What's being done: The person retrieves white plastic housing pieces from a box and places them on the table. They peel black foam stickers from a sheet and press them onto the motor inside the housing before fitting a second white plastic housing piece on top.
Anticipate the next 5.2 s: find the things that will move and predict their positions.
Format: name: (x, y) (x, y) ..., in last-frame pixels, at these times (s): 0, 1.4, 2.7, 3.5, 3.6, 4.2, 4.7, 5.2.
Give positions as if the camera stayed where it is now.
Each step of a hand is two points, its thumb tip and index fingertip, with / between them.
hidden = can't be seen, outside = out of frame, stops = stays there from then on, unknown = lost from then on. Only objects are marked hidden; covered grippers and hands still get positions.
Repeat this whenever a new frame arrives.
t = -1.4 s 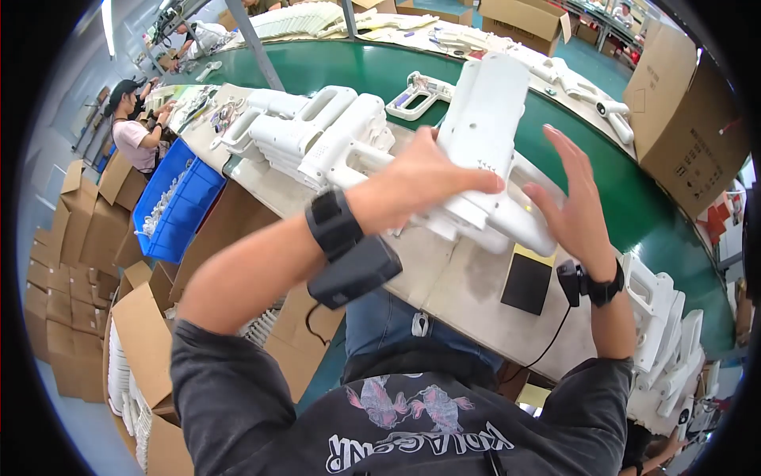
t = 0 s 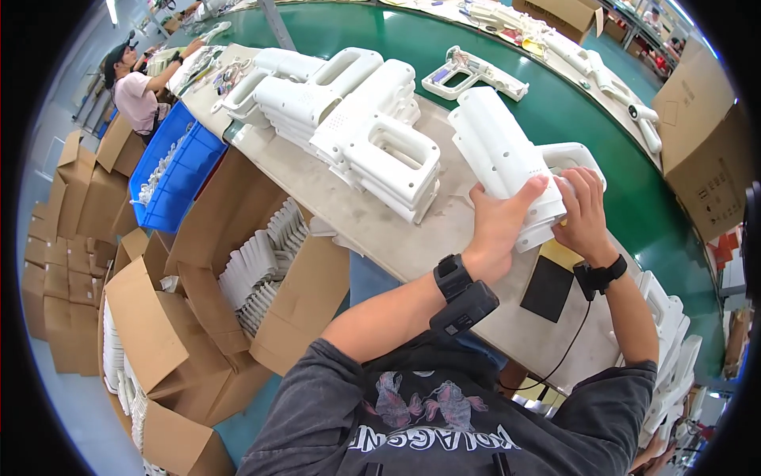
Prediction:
stack of white plastic housing shells: (514, 164) (472, 179) (458, 194) stops
stack of white plastic housing shells: hidden hidden (255, 255) (270, 250) (270, 252) (266, 252) (198, 264) (209, 266)
left hand: (542, 178)/(506, 177) (383, 223)/(360, 200) (273, 269)/(255, 270) (284, 257)/(259, 264) (286, 257)/(262, 266) (272, 251)/(255, 263) (204, 276)/(179, 270) (186, 298)/(200, 269)
right hand: (557, 208)/(557, 177) (482, 195)/(471, 190) (443, 307)/(435, 301) (514, 337)/(515, 334) (524, 338)/(524, 334) (459, 310)/(453, 308) (391, 293)/(373, 276) (270, 296)/(222, 313)

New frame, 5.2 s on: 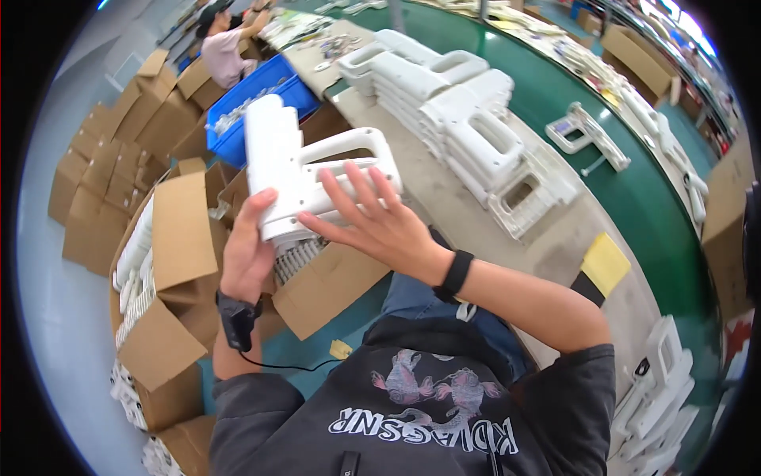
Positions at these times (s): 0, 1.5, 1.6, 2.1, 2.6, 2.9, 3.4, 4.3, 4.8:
stack of white plastic housing shells: (297, 176) (590, 149) (585, 160) (549, 151) (538, 152) stops
white housing half with motor and wires: (585, 133) (585, 133) (585, 133) (585, 133) (585, 133) (585, 133) (603, 157) (645, 204) (589, 266)
white plastic housing cover shell: hidden (591, 144) (584, 154) (547, 142) stops
black foam sticker sheet: (587, 289) (587, 289) (587, 289) (587, 289) (587, 289) (587, 289) (587, 289) (565, 335) (498, 352)
yellow backing paper: (605, 262) (605, 262) (605, 262) (605, 262) (605, 262) (605, 262) (605, 262) (596, 306) (527, 319)
left hand: (268, 190)/(284, 179) (482, 129)/(480, 92) (470, 161)/(464, 125) (507, 199)/(485, 150) (499, 196)/(484, 149) (483, 201)/(470, 153) (512, 322)/(524, 311) (565, 311)/(570, 290) (501, 327)/(508, 311)
right hand: (345, 219)/(300, 211) (617, 157)/(602, 160) (606, 164)/(589, 167) (576, 153)/(553, 159) (573, 191)/(552, 189) (567, 213)/(561, 203) (618, 178)/(629, 166) (657, 222)/(668, 193) (603, 292)/(613, 253)

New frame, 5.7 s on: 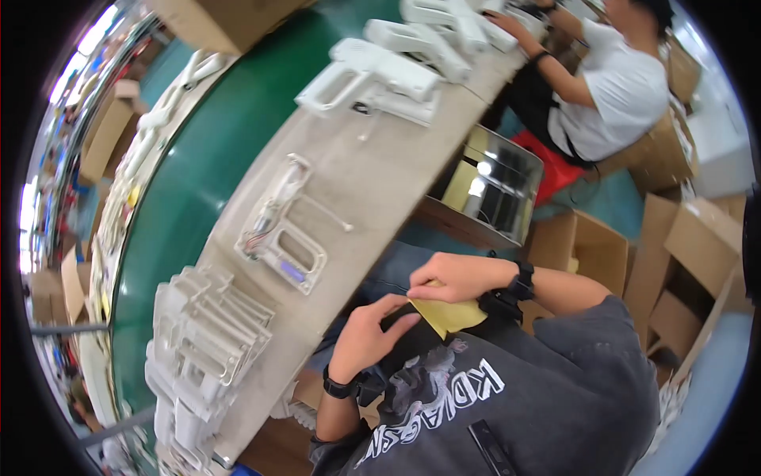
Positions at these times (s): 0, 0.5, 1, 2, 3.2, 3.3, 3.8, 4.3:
black foam sticker sheet: (407, 330) (439, 249) (409, 251) (327, 324) (303, 317) (304, 319) (300, 332) (299, 342)
yellow backing paper: (449, 315) (507, 241) (569, 268) hidden hidden hidden hidden hidden
small black foam sticker: hidden hidden hidden (340, 296) (258, 221) stops
small black foam sticker: hidden hidden hidden hidden (321, 288) (324, 289) (325, 301) (327, 311)
left hand: (414, 318)/(407, 301) (424, 237)/(420, 227) (398, 250)/(390, 237) (329, 312)/(323, 305) (306, 303)/(304, 303) (310, 304)/(306, 304) (337, 314)/(302, 317) (336, 326)/(303, 327)
right hand: (413, 295)/(421, 294) (510, 224)/(505, 228) (534, 281)/(531, 283) (350, 296)/(332, 292) (333, 292)/(312, 289) (334, 296)/(313, 288) (333, 301)/(319, 295) (333, 303)/(314, 299)

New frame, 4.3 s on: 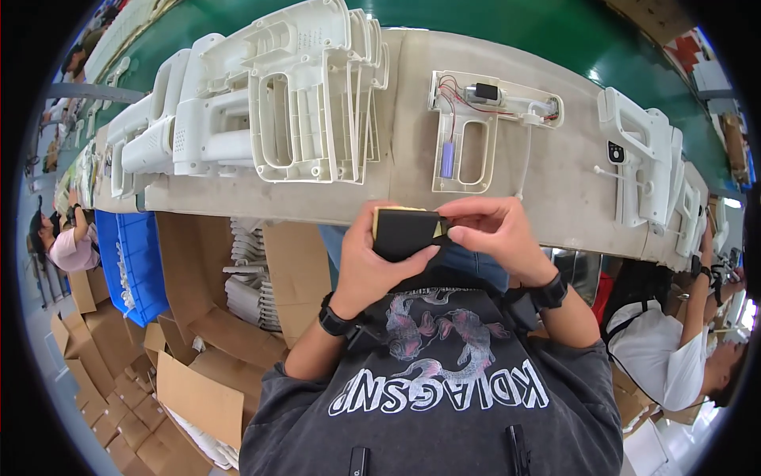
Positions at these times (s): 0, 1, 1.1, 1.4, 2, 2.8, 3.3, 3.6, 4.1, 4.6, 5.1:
white plastic housing cover shell: (285, 75) (285, 75) (285, 75) (285, 75) (285, 75) (285, 78) (518, 78) (504, 92) (493, 107) stops
black foam sticker sheet: (409, 236) (428, 241) (433, 239) (569, 199) (580, 177) stops
small black foam sticker: (444, 231) (450, 158) stops
left hand: (429, 247)/(400, 208) (444, 247)/(427, 208) (448, 245)/(431, 206) (494, 217)/(496, 180) (461, 204)/(471, 180) (320, 110)/(231, 79) (488, 171)/(480, 95) (443, 131)/(426, 89) (463, 104)/(452, 63) (460, 112)/(460, 66) (458, 113)/(457, 70)
right hand: (455, 231)/(444, 206) (469, 189)/(466, 151) (473, 198)/(470, 157) (587, 190)/(578, 165) (539, 148)/(535, 124) (563, 146)/(556, 128) (567, 136)/(595, 65) (562, 128)/(568, 75) (545, 131)/(545, 84) stops

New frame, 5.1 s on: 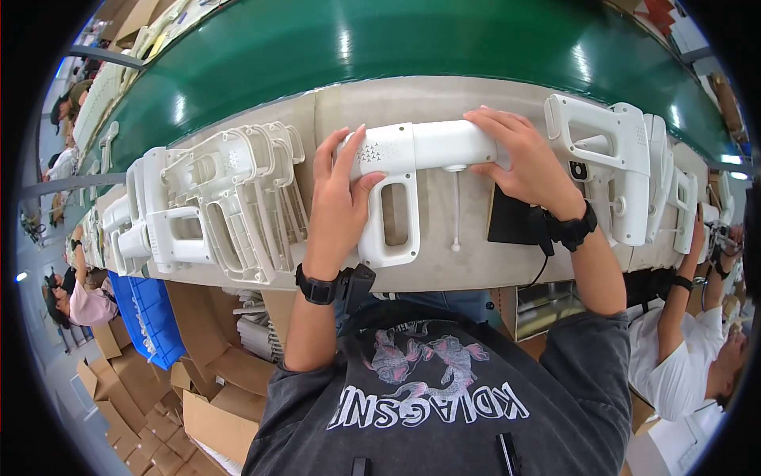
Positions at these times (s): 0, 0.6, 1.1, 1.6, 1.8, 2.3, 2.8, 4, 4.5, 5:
white plastic housing cover shell: (402, 164) (401, 162) (401, 161) (401, 160) (400, 161) (409, 162) (410, 278) (414, 268) stops
left hand: (377, 172)/(364, 129) (376, 170)/(362, 126) (372, 168)/(363, 126) (378, 167)/(364, 128) (375, 166)/(363, 128) (374, 176)/(341, 120) (415, 289)/(414, 233) (427, 283)/(433, 232) (426, 282)/(431, 232) unknown
right hand: (480, 165)/(469, 115) (484, 163)/(472, 110) (480, 161)/(467, 112) (481, 160)/(468, 112) (478, 161)/(465, 112) (500, 165)/(489, 105) (476, 286)/(455, 232) (474, 166)/(458, 151) (468, 164)/(459, 150) (481, 165)/(451, 150)

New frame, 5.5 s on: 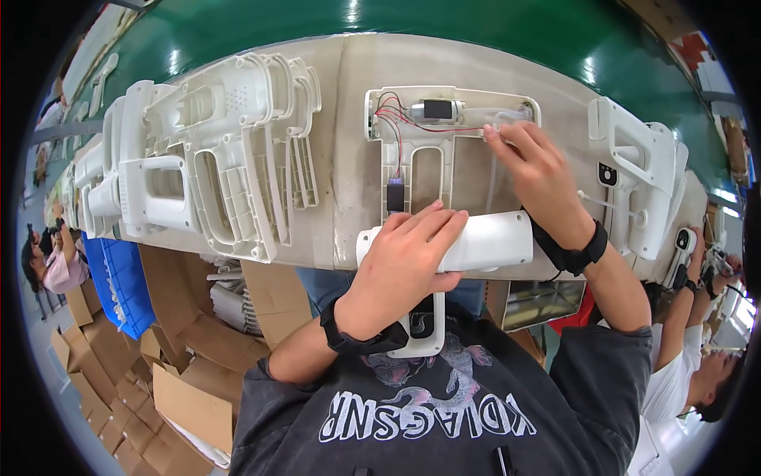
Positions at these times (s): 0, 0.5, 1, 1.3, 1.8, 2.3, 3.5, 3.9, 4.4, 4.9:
white housing half with motor and wires: (436, 127) (436, 127) (436, 127) (436, 127) hidden hidden (454, 157) (476, 219) (512, 276) (607, 289)
white plastic housing cover shell: (434, 253) (429, 270) (418, 193) (435, 160) (447, 149) (445, 147) (454, 143) (483, 212) (520, 275) (601, 268)
left hand: (449, 272)/(466, 217) (443, 287)/(455, 234) (419, 207)/(438, 133) (433, 178)/(445, 112) (458, 171)/(472, 114) (460, 167)/(475, 114) (461, 163)/(465, 104) (480, 225)/(487, 154) (497, 295)/(475, 240) (509, 194)/(510, 194)
right hand: (520, 159)/(488, 128) (508, 185)/(489, 156) (516, 175)/(500, 154) (576, 173)/(577, 144) (524, 175)/(531, 118) (519, 171)/(525, 119) (509, 158)/(514, 111) (531, 195)/(522, 152) (594, 248)/(583, 220) (671, 294)/(661, 265)

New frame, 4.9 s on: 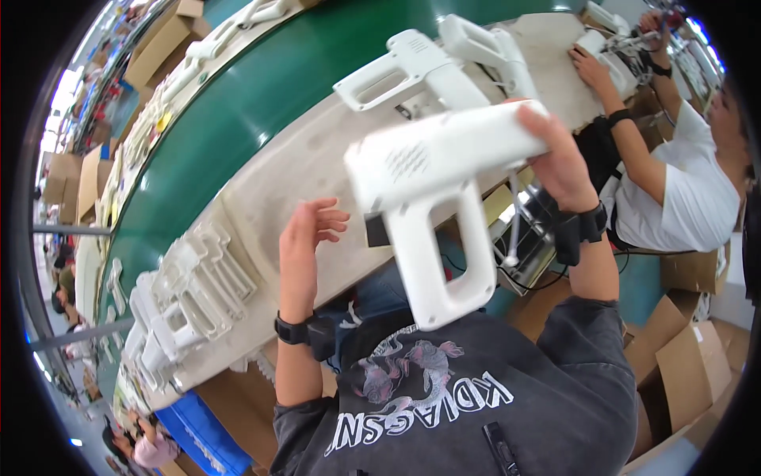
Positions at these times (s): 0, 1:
white housing half with motor and wires: (438, 184) (542, 60)
white plastic housing cover shell: (434, 176) (542, 56)
black foam sticker sheet: (378, 230) (366, 219)
left hand: (306, 207)/(332, 202) (361, 228)/(349, 214)
right hand: (526, 113)/(501, 108) (544, 72)/(546, 80)

